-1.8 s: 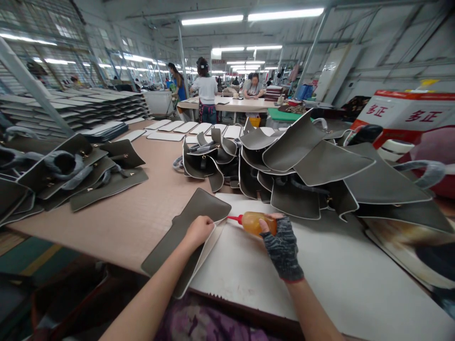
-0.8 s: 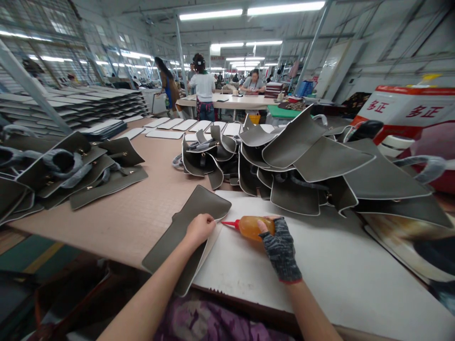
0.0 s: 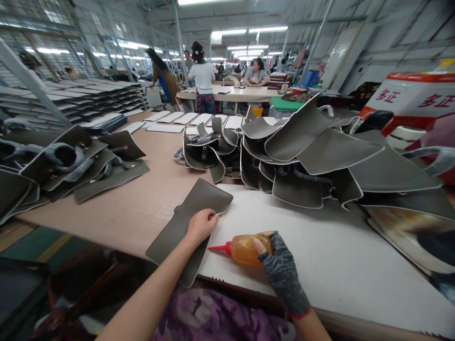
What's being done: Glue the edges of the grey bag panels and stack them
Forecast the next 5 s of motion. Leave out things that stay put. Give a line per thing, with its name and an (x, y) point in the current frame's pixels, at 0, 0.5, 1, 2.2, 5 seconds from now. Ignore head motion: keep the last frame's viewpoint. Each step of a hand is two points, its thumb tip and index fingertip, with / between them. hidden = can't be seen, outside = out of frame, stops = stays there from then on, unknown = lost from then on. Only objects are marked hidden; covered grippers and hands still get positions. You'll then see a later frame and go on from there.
glue bottle with red nozzle: (248, 249) (242, 262) (280, 228) (280, 227) hidden
grey bag panel: (189, 226) (189, 226) (188, 225) (191, 229) (155, 161)
grey bag panel with handle: (114, 180) (114, 180) (114, 180) (114, 180) (105, 182)
left hand: (216, 216)/(217, 218) (217, 216)/(217, 218) (216, 223)/(221, 219) (186, 210)/(188, 192) (88, 199)/(94, 192)
right hand: (258, 240)/(261, 239) (253, 249)/(256, 249) (286, 233)/(273, 224) (290, 231)/(273, 223) unknown

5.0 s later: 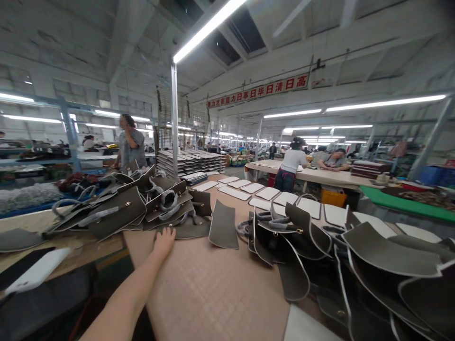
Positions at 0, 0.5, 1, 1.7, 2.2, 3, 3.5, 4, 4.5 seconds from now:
grey bag panel with handle: (186, 229) (172, 217) outside outside outside outside outside stops
left hand: (170, 238)/(175, 232) (155, 204)/(159, 203) (237, 301)/(248, 287) outside outside/(245, 340) outside outside outside outside

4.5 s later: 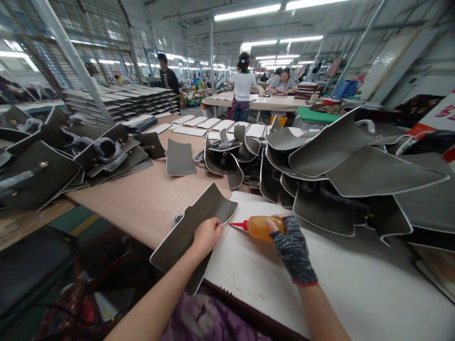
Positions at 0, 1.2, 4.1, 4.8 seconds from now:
glue bottle with red nozzle: (264, 227) (252, 272) (285, 247) (284, 245)
grey bag panel with handle: (193, 235) (194, 233) (185, 162) (185, 162)
grey bag panel with handle: hidden hidden (171, 214) (205, 215)
left hand: (222, 225)/(221, 229) (223, 225)/(223, 229) (183, 208)/(192, 215) (221, 231)/(223, 224)
right hand: (271, 221)/(276, 220) (264, 258)/(265, 258) (285, 236)/(274, 238) (294, 241)/(282, 239)

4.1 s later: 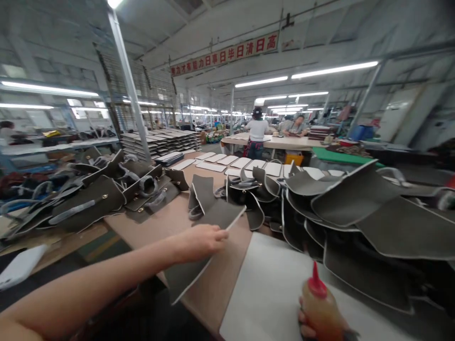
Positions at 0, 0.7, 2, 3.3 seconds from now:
glue bottle with red nozzle: (321, 310) (320, 306) (307, 289) outside
grey bag panel with handle: (203, 248) (223, 253) (218, 286) (218, 283)
left hand: (214, 244)/(220, 252) (245, 276)/(247, 268) (254, 279)/(254, 285) (255, 279)/(256, 285)
right hand: (320, 294)/(307, 295) (332, 303)/(317, 298) (318, 284)/(324, 283) (315, 334)/(319, 335)

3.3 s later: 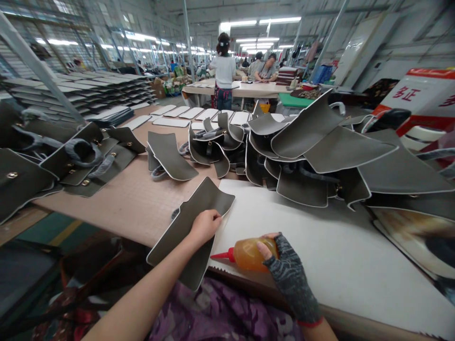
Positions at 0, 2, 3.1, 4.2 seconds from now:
glue bottle with red nozzle: (252, 255) hidden (271, 225) (271, 223)
grey bag panel with handle: (191, 230) (172, 141) stops
grey bag panel with handle: hidden (76, 180) (179, 222) (168, 234)
left hand: (220, 219)/(221, 222) (117, 158)/(110, 147) (165, 198)/(171, 204) (210, 216)/(212, 205)

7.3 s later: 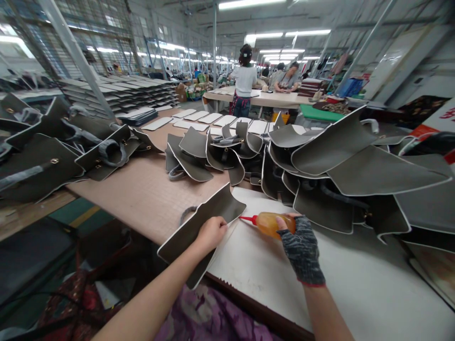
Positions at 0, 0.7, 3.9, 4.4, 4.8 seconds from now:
glue bottle with red nozzle: (273, 225) (270, 236) hidden hidden hidden
grey bag panel with handle: (202, 230) (202, 229) (194, 138) stops
grey bag panel with handle: (105, 152) (105, 152) (115, 156) (142, 171) (120, 173)
left hand: (225, 227)/(226, 231) (225, 227)/(227, 231) (102, 168)/(105, 169) (97, 184)/(106, 183) (131, 196)/(138, 190)
right hand: (281, 218)/(287, 215) (279, 228)/(284, 228) unknown

